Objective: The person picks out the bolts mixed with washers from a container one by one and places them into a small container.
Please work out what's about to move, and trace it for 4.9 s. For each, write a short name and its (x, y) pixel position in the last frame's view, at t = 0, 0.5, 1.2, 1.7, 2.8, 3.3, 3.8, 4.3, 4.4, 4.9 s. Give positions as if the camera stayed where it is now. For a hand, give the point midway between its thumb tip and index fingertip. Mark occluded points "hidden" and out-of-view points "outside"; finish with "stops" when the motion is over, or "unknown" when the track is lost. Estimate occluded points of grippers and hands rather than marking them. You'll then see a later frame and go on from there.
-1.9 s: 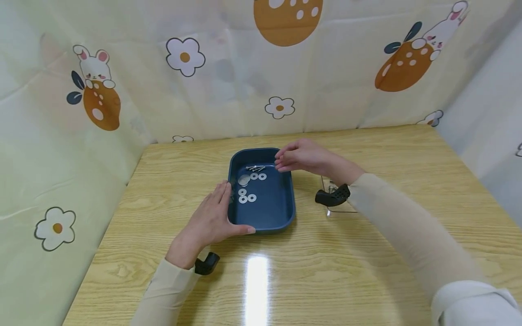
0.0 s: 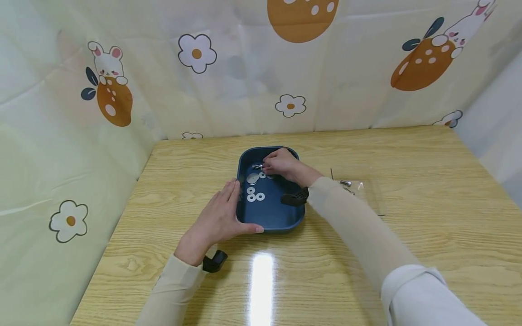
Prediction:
silver metal bolt: hidden hidden (255, 175) (253, 174) (247, 181) (246, 183) (250, 181) (254, 175) (256, 174) (264, 171)
right hand: (272, 161) (269, 163) (267, 169) (263, 170) (255, 175) (255, 177) (258, 174) (263, 171) (265, 170) (272, 166)

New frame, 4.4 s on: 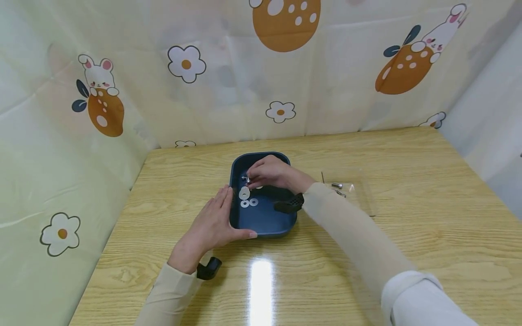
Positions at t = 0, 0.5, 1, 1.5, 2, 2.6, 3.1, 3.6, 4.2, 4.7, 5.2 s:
silver metal bolt: (248, 179) (256, 176) (271, 171) (292, 169) (314, 168) (332, 177) (332, 189) (329, 193) stops
right hand: (256, 174) (264, 170) (279, 167) (300, 165) (320, 165) (338, 171) (337, 182) (334, 187) (335, 180) (328, 169) (308, 165)

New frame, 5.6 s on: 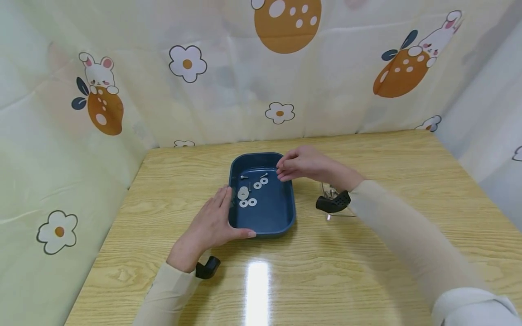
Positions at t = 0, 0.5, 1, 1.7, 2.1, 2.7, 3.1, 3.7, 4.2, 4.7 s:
silver metal bolt: (250, 186) (250, 186) (250, 186) (246, 185) (243, 184) (242, 183) (240, 182) (237, 185) (238, 186) (242, 185)
right hand: (287, 167) (271, 172) (262, 180) (254, 181) (251, 179) (251, 175) (249, 174) (246, 179) (245, 178) (248, 175)

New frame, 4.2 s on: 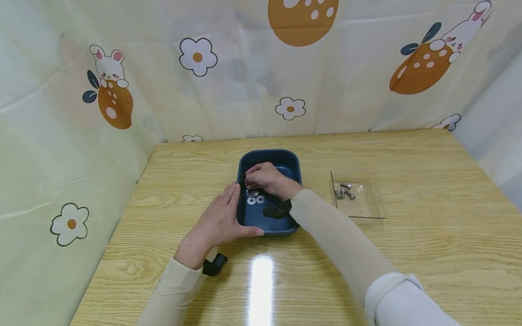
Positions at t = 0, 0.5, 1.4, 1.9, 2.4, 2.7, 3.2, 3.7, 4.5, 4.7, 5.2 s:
silver metal bolt: (246, 183) (251, 183) (266, 176) (283, 173) (306, 171) (319, 170) (344, 176) (345, 186) (352, 189) (354, 190) (358, 193)
right hand: (254, 176) (257, 172) (273, 168) (289, 166) (311, 165) (324, 165) (348, 170) (350, 178) (350, 180) (350, 177) (342, 165)

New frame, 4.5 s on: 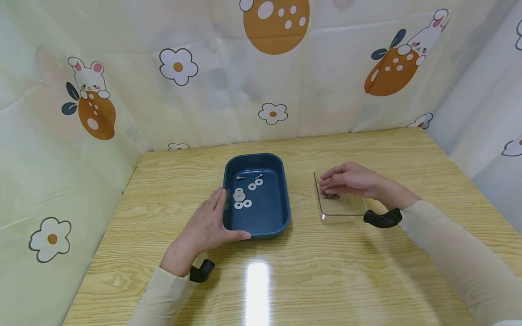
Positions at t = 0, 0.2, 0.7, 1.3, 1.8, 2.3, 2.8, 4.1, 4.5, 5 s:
silver metal bolt: (240, 177) (240, 177) (240, 177) (240, 177) (240, 177) (240, 177) (240, 177) (235, 182) (233, 185) (230, 187)
right hand: (331, 179) (331, 176) (322, 165) (299, 162) (281, 163) (262, 168) (259, 168) (245, 175) (244, 177) (240, 182)

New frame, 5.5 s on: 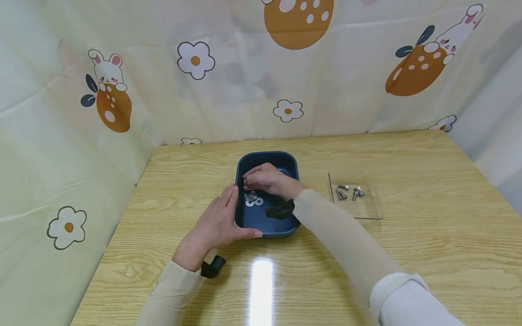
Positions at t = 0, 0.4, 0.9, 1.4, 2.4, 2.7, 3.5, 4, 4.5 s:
silver metal bolt: (245, 184) (248, 179) (255, 177) (264, 174) (306, 169) (321, 169) (341, 186) (340, 194) (337, 196)
right hand: (253, 179) (257, 176) (262, 171) (272, 170) (311, 165) (326, 164) (345, 179) (343, 188) (344, 187)

